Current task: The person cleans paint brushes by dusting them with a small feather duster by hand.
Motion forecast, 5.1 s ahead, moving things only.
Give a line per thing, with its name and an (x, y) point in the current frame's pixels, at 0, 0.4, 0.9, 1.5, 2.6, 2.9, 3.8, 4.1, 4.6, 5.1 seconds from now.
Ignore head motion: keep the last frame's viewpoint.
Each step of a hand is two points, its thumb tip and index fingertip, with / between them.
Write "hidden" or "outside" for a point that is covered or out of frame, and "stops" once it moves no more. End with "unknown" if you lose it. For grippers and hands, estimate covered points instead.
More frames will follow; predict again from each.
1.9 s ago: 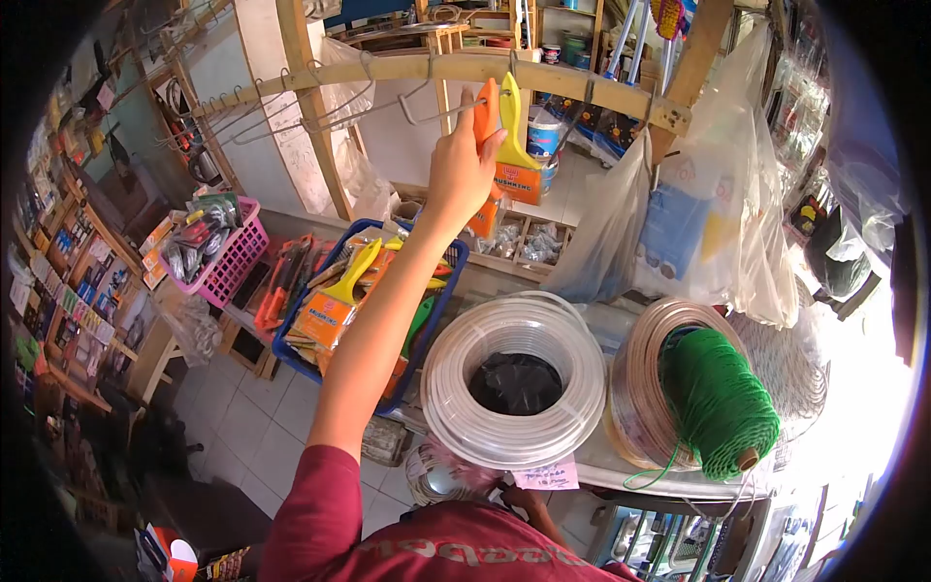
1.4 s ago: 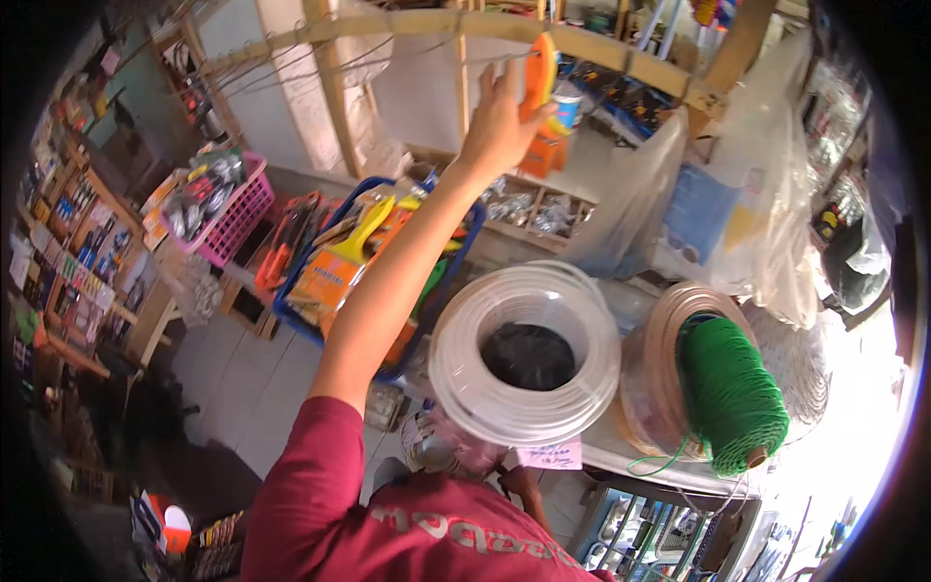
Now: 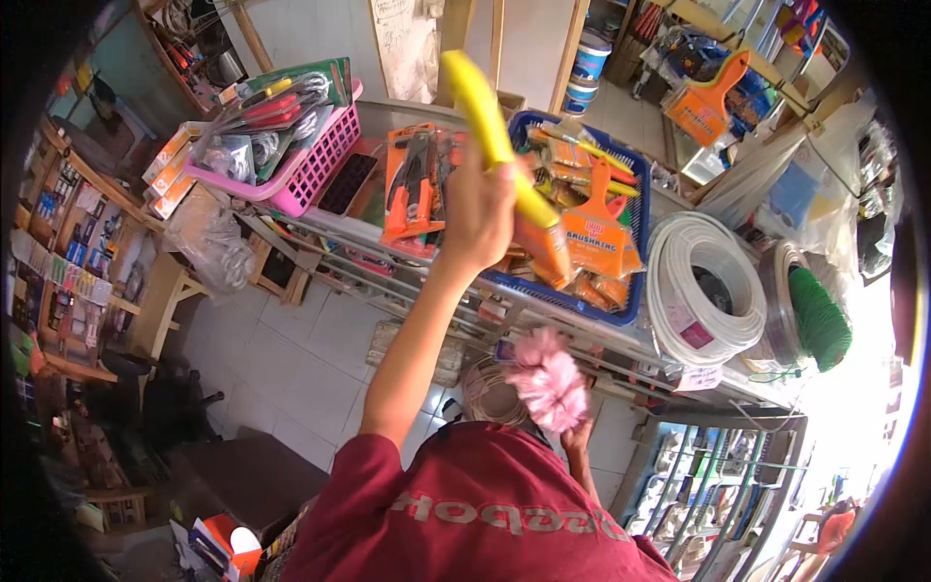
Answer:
yellow-handled paint brush: (516, 182) (442, 322) (496, 304) (492, 311) (437, 346) (429, 356) (439, 353) (434, 420) (428, 405) (434, 420)
pink feather duster: (548, 381) (512, 358) (541, 362) (540, 333) (485, 401) (482, 405) (482, 386) (484, 359) (480, 336) (471, 359)
left hand: (510, 165)/(509, 157) (416, 300)/(444, 296) (486, 285)/(507, 281) (479, 291)/(501, 284) (416, 339)/(444, 282) (416, 354)/(432, 286) (427, 363)/(447, 342) (439, 391)/(434, 364) (424, 374)/(420, 346) (411, 398)/(416, 382)
right hand: (559, 422)/(562, 418) (544, 390)/(543, 374) (557, 388)/(553, 389) (561, 386)/(550, 373) (538, 378)/(530, 353) (540, 378)/(537, 371) (557, 364)/(557, 352) (548, 377)/(546, 352) (548, 375)/(546, 367) (547, 377)/(547, 370)

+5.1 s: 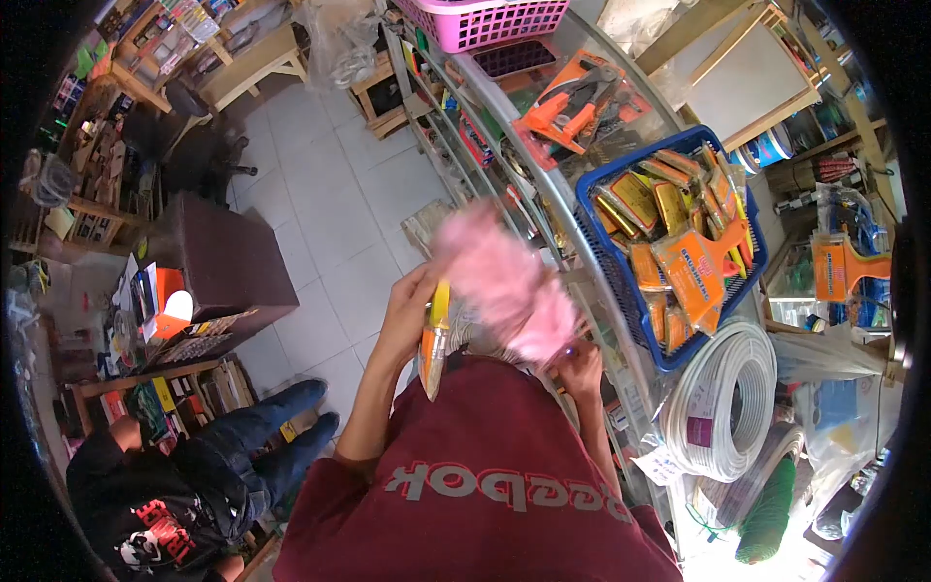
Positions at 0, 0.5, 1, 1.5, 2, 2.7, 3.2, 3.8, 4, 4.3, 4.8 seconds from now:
yellow-handled paint brush: (438, 313) (436, 374) (449, 358) (448, 327) (461, 310) (445, 283) (455, 250) (432, 235) (410, 213) (419, 187) (452, 193)
pink feather duster: (506, 287) (475, 331) (487, 316) (496, 297) (515, 259) (500, 271) (524, 264) (482, 304) (482, 295) (483, 270) (523, 260)
left hand: (437, 277)/(452, 267) (422, 375)/(430, 305) (436, 340)/(461, 299) (428, 345)/(448, 286) (453, 336)/(458, 277) (467, 291)/(446, 227) (443, 274)/(422, 203) (423, 284)/(406, 210) (396, 242)/(390, 185) (405, 193)/(397, 153) (419, 193)/(427, 152)
right hand: (556, 356)/(560, 350) (550, 361)/(556, 337) (552, 350)/(562, 330) (561, 343)/(564, 339) (569, 336)/(577, 334) (555, 342)/(559, 339) (555, 347)/(562, 341) (552, 340)/(555, 335) (534, 346)/(543, 343) (521, 335)/(526, 341) (537, 331)/(541, 329)

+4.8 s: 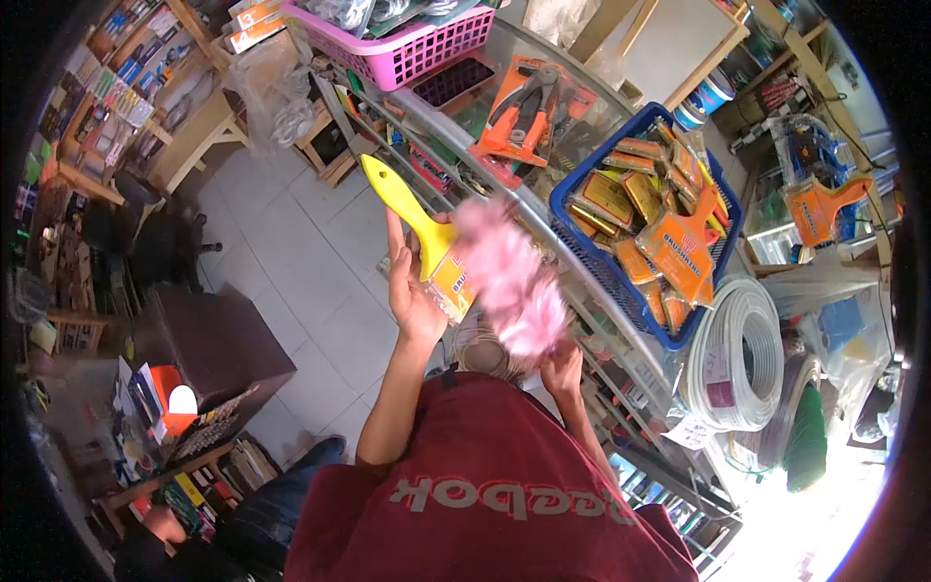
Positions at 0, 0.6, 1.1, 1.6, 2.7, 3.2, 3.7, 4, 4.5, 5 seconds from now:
yellow-handled paint brush: (432, 243) (402, 236) (437, 228) (432, 237) (440, 242) (396, 277) (400, 284) (413, 306) (417, 299) (425, 312)
pink feather duster: (511, 281) (459, 316) (472, 308) (488, 307) (495, 310) (493, 304) (469, 348) (487, 309) (495, 274) (508, 260)
left hand: (402, 252)/(396, 206) (366, 257)/(357, 210) (407, 254)/(401, 205) (419, 251)/(381, 210) (424, 256)/(430, 246) (367, 254)/(394, 251) (387, 247)/(412, 257) (401, 238)/(419, 262) (402, 240)/(443, 236) (418, 265)/(455, 241)
right hand: (542, 345)/(544, 342) (524, 353)/(524, 350) (533, 354)/(536, 350) (538, 366)/(541, 363) (540, 368)/(545, 355) (537, 353)/(544, 337) (525, 373)/(525, 357) (526, 369)/(530, 362) (525, 358)/(523, 360) (528, 354)/(526, 353)

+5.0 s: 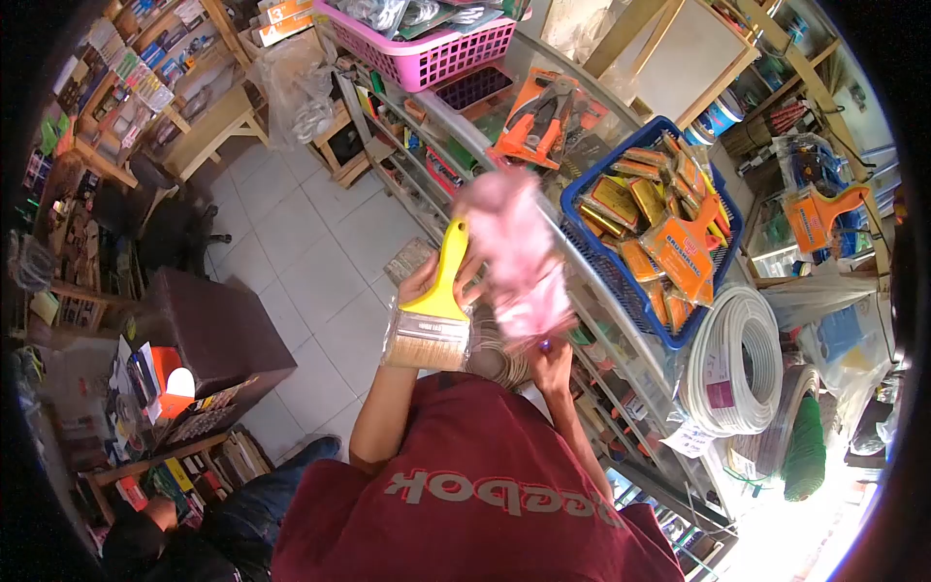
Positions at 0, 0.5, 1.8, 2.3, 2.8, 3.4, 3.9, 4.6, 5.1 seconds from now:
yellow-handled paint brush: (438, 297) (448, 306) (435, 320) (436, 364) (423, 345) (433, 350) (434, 329) (451, 306) (426, 288)
pink feather duster: (518, 259) (463, 350) (496, 276) (469, 344) (477, 334) (476, 350) (477, 324) (528, 256) (519, 261)
left hand: (435, 251)/(470, 232) (434, 278)/(476, 269) (420, 273)/(456, 268) (416, 298)/(459, 298) (420, 329)/(437, 329) (432, 328)/(442, 324) (416, 314)/(436, 305) (438, 339)/(452, 310) (415, 313)/(425, 288)
right hand: (532, 351)/(531, 350) (538, 368)/(539, 368) (534, 345)/(538, 346) (539, 360)/(544, 356) (538, 357)/(544, 352) (548, 359)/(549, 357) (543, 347)/(549, 347) (547, 334)/(554, 330) (538, 335)/(542, 339)

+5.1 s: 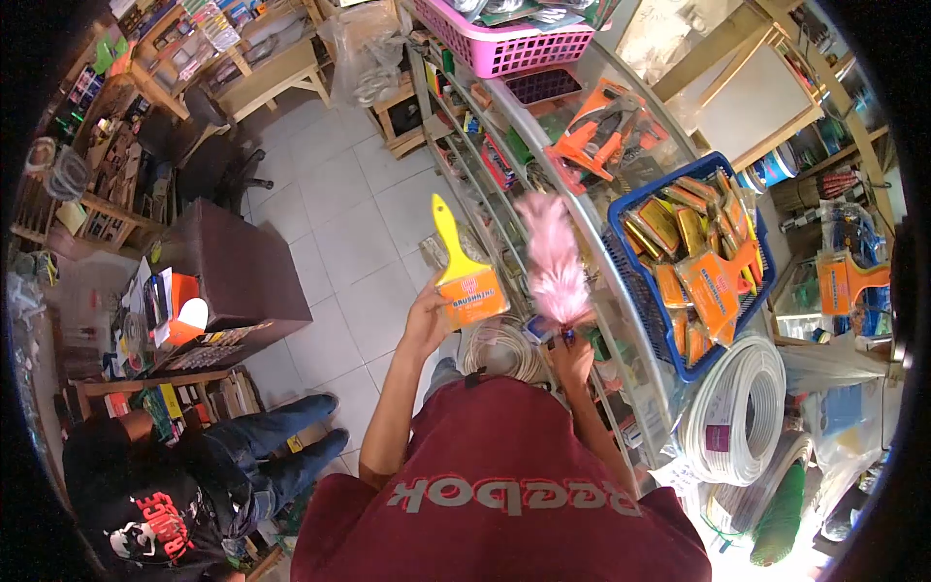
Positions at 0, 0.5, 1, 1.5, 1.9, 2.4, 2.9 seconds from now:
yellow-handled paint brush: (461, 268) (451, 209) (588, 222) (884, 395) hidden hidden (868, 383)
pink feather duster: (554, 263) (513, 286) (546, 322) (569, 382) (570, 391) stops
left hand: (445, 289)/(460, 268) (449, 237)/(466, 219) (577, 257)/(577, 215) unknown
right hand: (557, 339)/(560, 344) (542, 344)/(546, 342) (557, 385)/(559, 384) (569, 427)/(574, 433) (567, 430)/(565, 438) (558, 427)/(561, 433) (556, 434)/(559, 438)

